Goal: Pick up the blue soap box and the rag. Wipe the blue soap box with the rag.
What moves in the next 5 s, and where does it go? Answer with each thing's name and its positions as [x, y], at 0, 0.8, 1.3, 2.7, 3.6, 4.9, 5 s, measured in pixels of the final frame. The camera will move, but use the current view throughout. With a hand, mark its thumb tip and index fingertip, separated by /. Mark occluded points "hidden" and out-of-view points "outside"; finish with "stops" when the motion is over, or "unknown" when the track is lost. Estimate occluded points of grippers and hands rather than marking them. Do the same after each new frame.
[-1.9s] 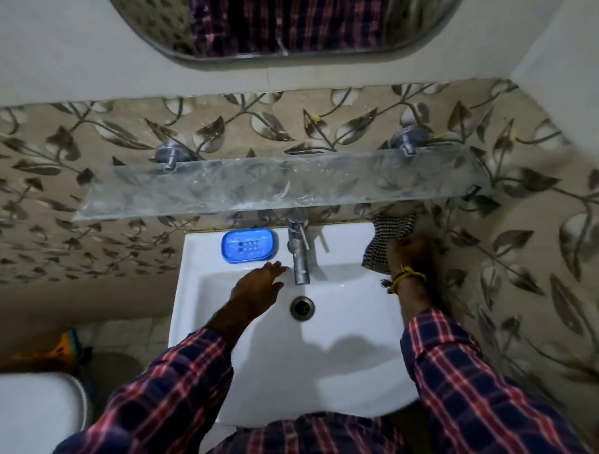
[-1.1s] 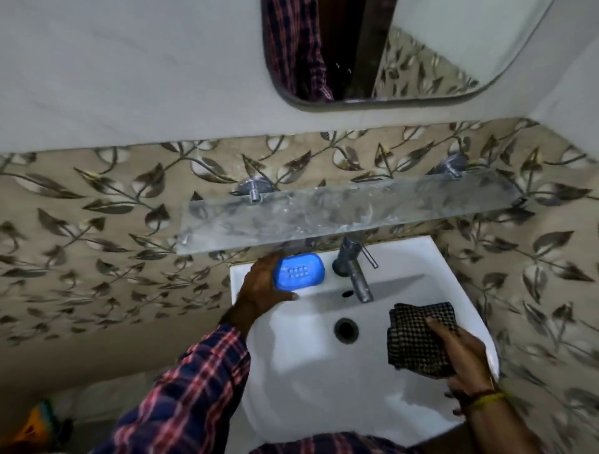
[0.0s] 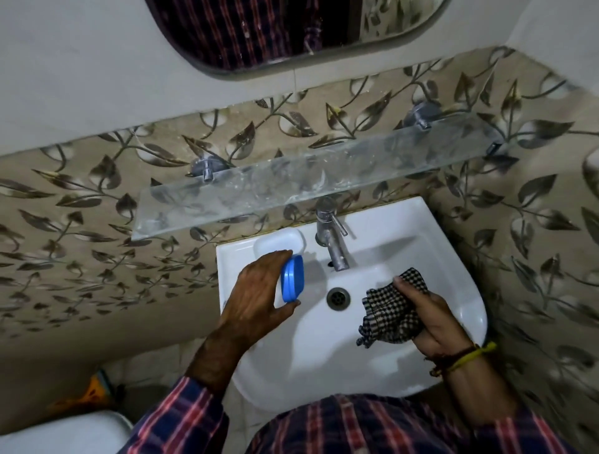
blue plastic soap box: [293, 278] [314, 280] [336, 278] [335, 274] [328, 260] [319, 256] [323, 255]
black and white checkered rag: [392, 310] [376, 272] [358, 244] [367, 291] [360, 315] [348, 299] [353, 286]
left hand: [298, 303]/[287, 254] [293, 250]/[314, 241] [317, 244]/[349, 247] [333, 237]/[348, 228] [323, 224]/[343, 217] [301, 210]/[335, 230] [297, 207]/[336, 218]
right hand: [392, 283]/[382, 288] [353, 249]/[356, 255] [342, 242]/[353, 249] [341, 252]/[333, 252] [329, 285]/[328, 287] [333, 298]/[331, 285] [333, 287]/[336, 281]

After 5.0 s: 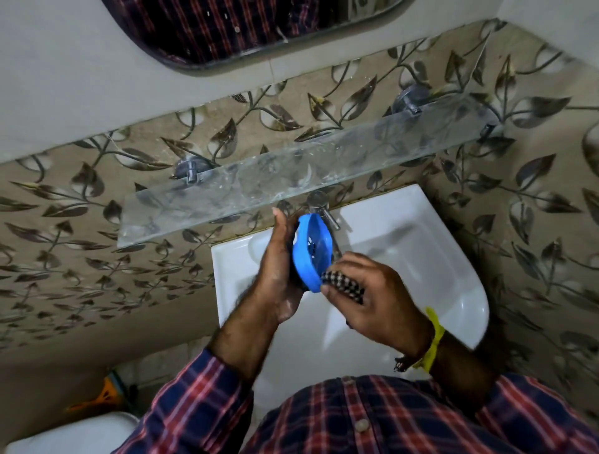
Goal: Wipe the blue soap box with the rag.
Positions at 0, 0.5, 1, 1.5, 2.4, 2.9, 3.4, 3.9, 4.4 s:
blue plastic soap box: [313, 252] [324, 252] [324, 263] [327, 268] [323, 256] [316, 250] [334, 263] [328, 257] [330, 272]
black and white checkered rag: [343, 284] [365, 288] [357, 292] [361, 289] [354, 313] [339, 293] [380, 297] [366, 299] [358, 291]
left hand: [281, 205]/[324, 214] [319, 246]/[324, 213] [315, 236]/[319, 221] [316, 238]/[332, 225] [302, 219]/[335, 212] [292, 202]/[328, 201] [346, 287]/[335, 229] [314, 243]/[325, 215] [317, 240]/[324, 218]
right hand: [323, 285]/[326, 278] [333, 251]/[328, 253] [331, 254]/[326, 246] [336, 251]/[329, 246] [323, 287]/[317, 285] [315, 304]/[316, 284] [342, 260]/[337, 261] [330, 269]/[324, 264] [324, 254]/[321, 250]

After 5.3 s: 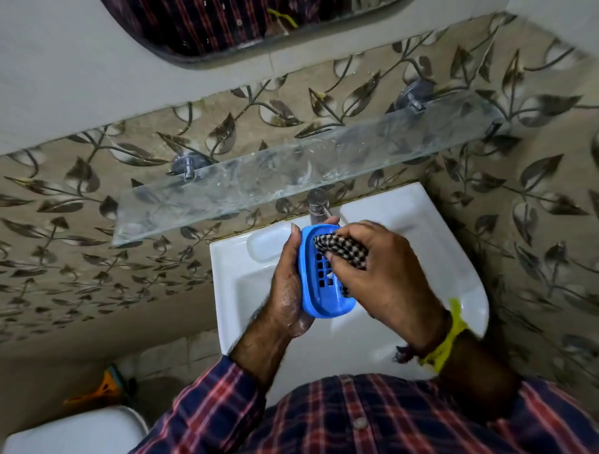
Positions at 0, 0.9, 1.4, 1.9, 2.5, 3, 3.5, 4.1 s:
blue plastic soap box: [325, 271] [319, 279] [319, 283] [315, 271] [320, 273] [314, 264] [309, 262] [314, 270]
black and white checkered rag: [343, 250] [323, 262] [325, 279] [321, 281] [326, 316] [327, 286] [324, 286] [325, 268]
left hand: [299, 227]/[337, 227] [291, 234]/[334, 233] [292, 235]/[336, 233] [286, 229]/[332, 226] [293, 227]/[338, 226] [283, 221]/[329, 220] [278, 219]/[325, 217] [284, 224]/[328, 219]
right hand: [329, 255]/[330, 238] [314, 270]/[308, 250] [317, 287]/[307, 267] [312, 289]/[299, 271] [345, 316]/[319, 314] [343, 294]/[321, 283] [327, 298]/[316, 276] [321, 274]/[325, 257]

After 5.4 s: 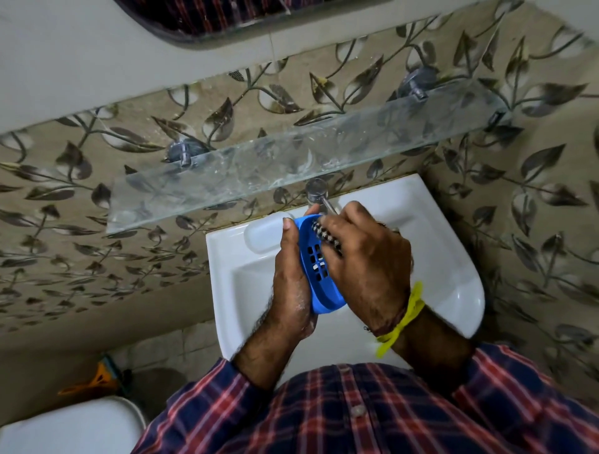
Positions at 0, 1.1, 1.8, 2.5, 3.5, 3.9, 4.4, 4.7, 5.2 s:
blue plastic soap box: [319, 264] [319, 267] [310, 261] [313, 258] [301, 238] [306, 245] [306, 245] [306, 245] [311, 266]
black and white checkered rag: [328, 237] [328, 243] [329, 267] [336, 280] [396, 275] [370, 265] [325, 284] [359, 283] [380, 230]
left hand: [290, 220]/[325, 209] [294, 219]/[325, 211] [283, 219]/[314, 210] [287, 215]/[321, 208] [261, 200]/[308, 188] [269, 204]/[312, 192] [278, 204]/[312, 195] [278, 203]/[309, 198] [311, 239]/[310, 228]
right hand: [325, 241]/[325, 221] [318, 241]/[321, 225] [326, 271]/[319, 257] [331, 278]/[324, 275] [387, 231]/[369, 223] [352, 254]/[348, 236] [328, 288]/[307, 280] [344, 281]/[334, 276] [366, 226]/[357, 207]

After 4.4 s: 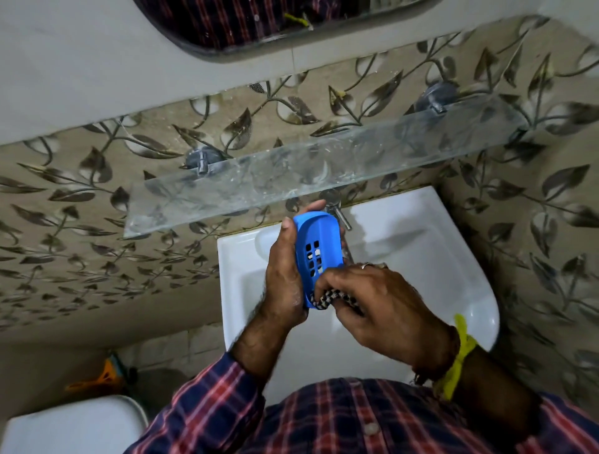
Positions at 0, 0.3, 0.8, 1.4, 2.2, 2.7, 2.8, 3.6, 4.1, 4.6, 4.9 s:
blue plastic soap box: [318, 257] [317, 257] [322, 278] [320, 293] [314, 280] [318, 272] [315, 268] [317, 270] [310, 263] [313, 260] [317, 271]
black and white checkered rag: [336, 298] [370, 298] [393, 245] [319, 253] [336, 256] [338, 256] [341, 256] [341, 250] [353, 249] [357, 239] [345, 243]
left hand: [291, 216]/[325, 207] [291, 215]/[322, 210] [323, 251]/[322, 240] [323, 263]/[324, 259] [320, 254]/[322, 244] [326, 258]/[324, 253] [323, 254]/[316, 250] [319, 256]/[312, 254] [310, 252]/[304, 253] [314, 242]/[305, 248] [317, 246]/[316, 238]
right hand: [338, 302]/[318, 293] [355, 296]/[345, 290] [379, 240]/[370, 221] [338, 257]/[314, 244] [331, 255]/[321, 228] [339, 254]/[329, 227] [344, 256]/[329, 229] [350, 249]/[334, 227] [349, 247]/[340, 221] [343, 235]/[341, 211] [336, 239]/[329, 213]

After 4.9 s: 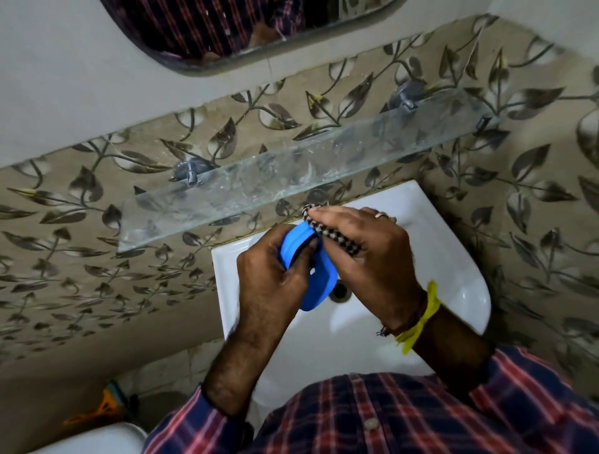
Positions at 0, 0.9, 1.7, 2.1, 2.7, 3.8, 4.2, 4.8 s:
blue plastic soap box: [311, 264] [308, 262] [308, 244] [308, 235] [300, 235] [300, 245] [302, 251] [294, 252]
black and white checkered rag: [334, 234] [350, 238] [345, 274] [342, 287] [355, 267] [325, 254] [331, 260] [376, 259]
left hand: [308, 240]/[307, 233] [301, 248]/[299, 245] [299, 242]/[296, 236] [299, 236]/[291, 222] [284, 233]/[269, 219] [274, 226]/[289, 235] [268, 236]/[283, 247] [286, 236]/[280, 239]
right hand: [326, 231]/[316, 207] [342, 238]/[334, 215] [333, 235]/[337, 229] [323, 254]/[326, 237] [342, 243]/[341, 229] [338, 265]/[325, 253] [324, 273]/[314, 273] [372, 230]/[370, 221]

